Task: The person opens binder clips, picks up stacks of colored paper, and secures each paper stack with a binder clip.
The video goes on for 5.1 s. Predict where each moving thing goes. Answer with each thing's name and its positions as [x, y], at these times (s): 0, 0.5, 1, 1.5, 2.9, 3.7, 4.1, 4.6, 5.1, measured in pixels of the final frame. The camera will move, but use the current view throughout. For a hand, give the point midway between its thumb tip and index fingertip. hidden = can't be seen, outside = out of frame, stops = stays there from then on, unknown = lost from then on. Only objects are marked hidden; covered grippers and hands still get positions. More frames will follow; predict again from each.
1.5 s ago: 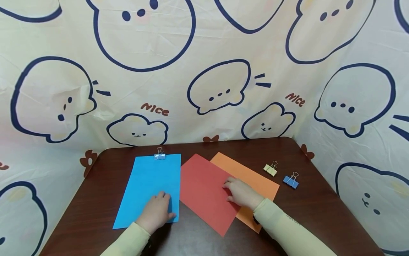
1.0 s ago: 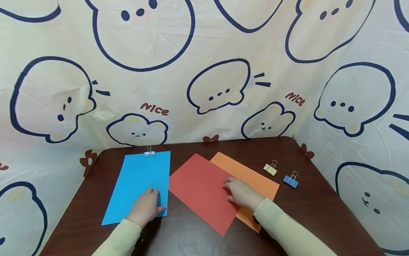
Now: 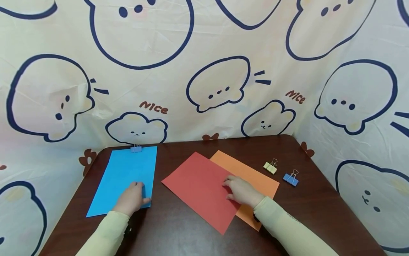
blue paper stack with blue binder clip: [126, 179] [123, 179] [121, 178] [119, 178] stops
left hand: [143, 193] [138, 192] [136, 192] [134, 192] [133, 192] [140, 193] [167, 196] [187, 200] [189, 204]

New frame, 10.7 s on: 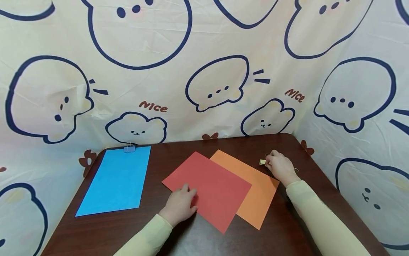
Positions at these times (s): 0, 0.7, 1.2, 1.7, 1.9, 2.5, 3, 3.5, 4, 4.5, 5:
left hand: [192, 204] [192, 204] [192, 204] [192, 203] [192, 203] [192, 203] [193, 202] [191, 200] [173, 183] [162, 182] [164, 182]

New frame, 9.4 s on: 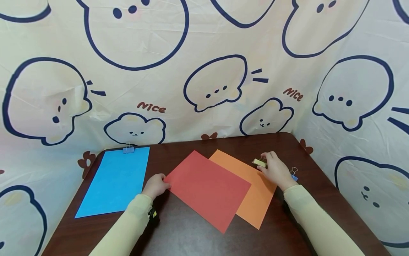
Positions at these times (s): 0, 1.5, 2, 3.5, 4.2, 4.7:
red paper stack: [207, 188] [206, 188] [206, 188] [208, 201] [211, 202] [212, 204]
yellow binder clip: [259, 163] [257, 163] [255, 164] [248, 165] [235, 168] [223, 169]
left hand: [165, 185] [165, 179] [164, 178] [173, 174] [180, 171] [182, 171]
right hand: [256, 162] [256, 161] [254, 161] [246, 163] [233, 168] [220, 167]

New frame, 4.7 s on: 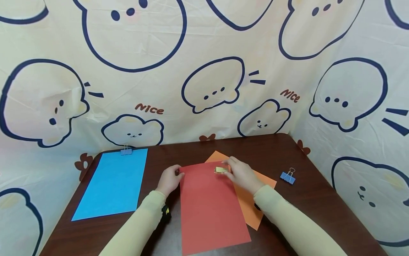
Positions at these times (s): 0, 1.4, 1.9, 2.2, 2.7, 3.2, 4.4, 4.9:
yellow binder clip: [221, 170] [208, 161] [207, 160] [206, 162] [207, 165] stops
right hand: [218, 169] [205, 159] [204, 158] [203, 160] [203, 163] [203, 164] [212, 159] [229, 168]

